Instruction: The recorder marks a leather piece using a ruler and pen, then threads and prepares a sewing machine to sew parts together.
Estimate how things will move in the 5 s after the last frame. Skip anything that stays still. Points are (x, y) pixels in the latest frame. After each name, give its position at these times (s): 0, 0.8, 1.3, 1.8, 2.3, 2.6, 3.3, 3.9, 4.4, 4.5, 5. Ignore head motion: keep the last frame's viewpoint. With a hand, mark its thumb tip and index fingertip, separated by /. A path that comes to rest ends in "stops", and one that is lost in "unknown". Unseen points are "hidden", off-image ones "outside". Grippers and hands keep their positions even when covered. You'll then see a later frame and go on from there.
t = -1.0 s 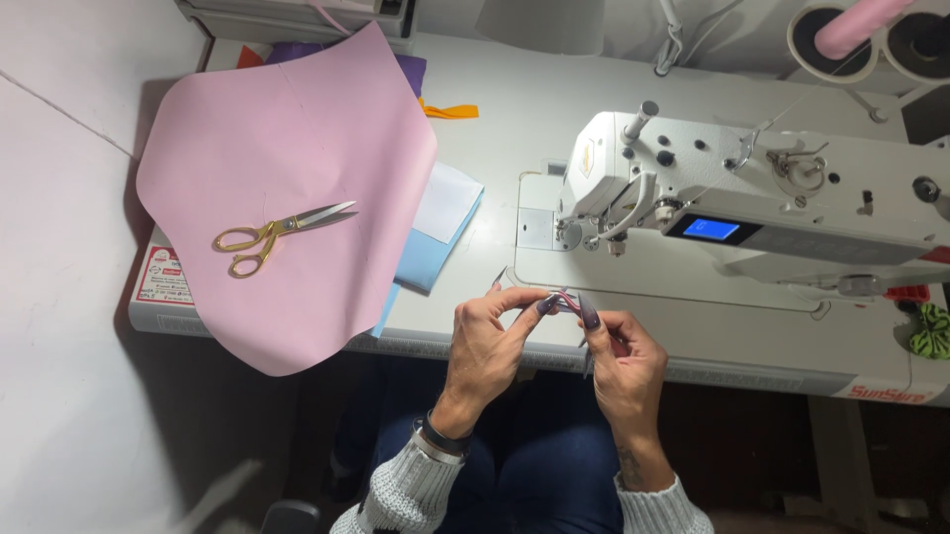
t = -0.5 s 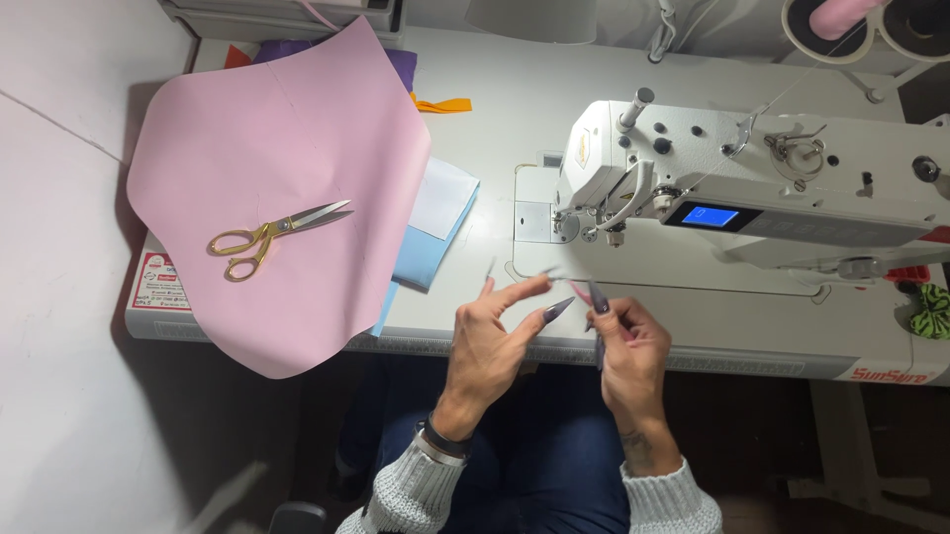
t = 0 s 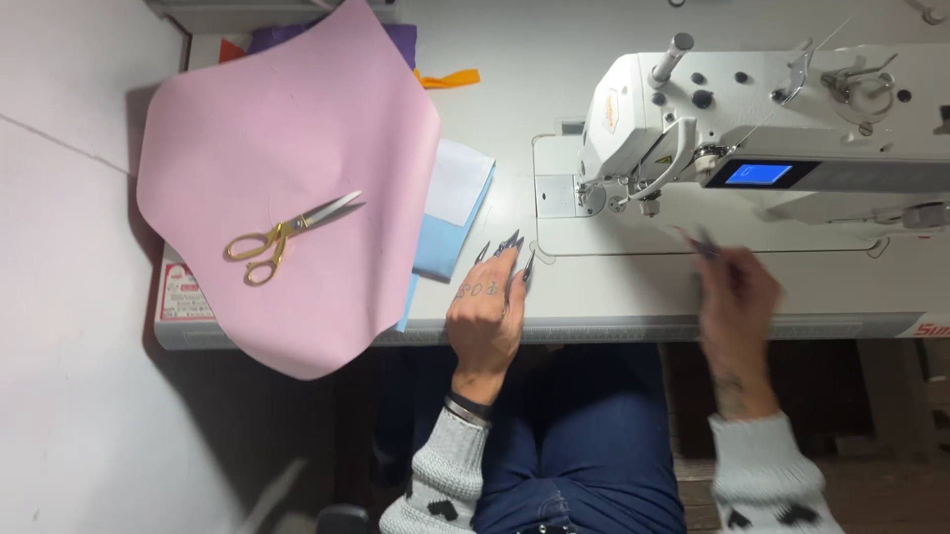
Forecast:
small pink leather strip: (689, 239) (620, 202) (620, 207) (617, 205) (618, 204) (619, 204) (620, 204) (612, 204) stops
right hand: (705, 250)/(704, 263) (633, 213)/(632, 233) (631, 214)/(630, 234) (632, 214)/(630, 231) (634, 213)/(630, 230) (634, 213)/(631, 229) (637, 214)/(632, 229) (630, 213)/(626, 229) stops

